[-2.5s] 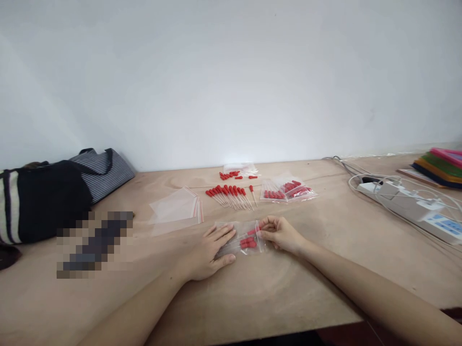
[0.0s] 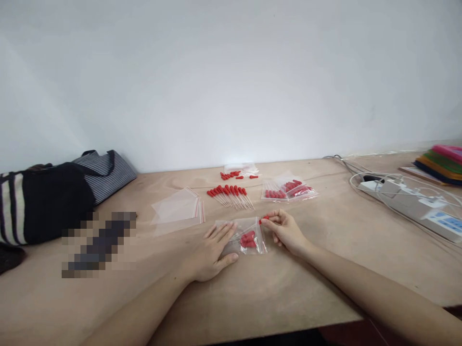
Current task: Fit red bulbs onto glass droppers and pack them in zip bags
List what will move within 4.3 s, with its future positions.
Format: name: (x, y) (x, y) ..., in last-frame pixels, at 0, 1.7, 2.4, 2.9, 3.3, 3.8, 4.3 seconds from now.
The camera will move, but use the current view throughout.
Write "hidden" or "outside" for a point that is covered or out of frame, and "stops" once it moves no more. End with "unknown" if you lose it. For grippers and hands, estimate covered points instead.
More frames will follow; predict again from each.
glass dropper with red bulb: (247, 197) hidden (276, 210) (279, 213) (274, 213) (253, 220) (251, 222)

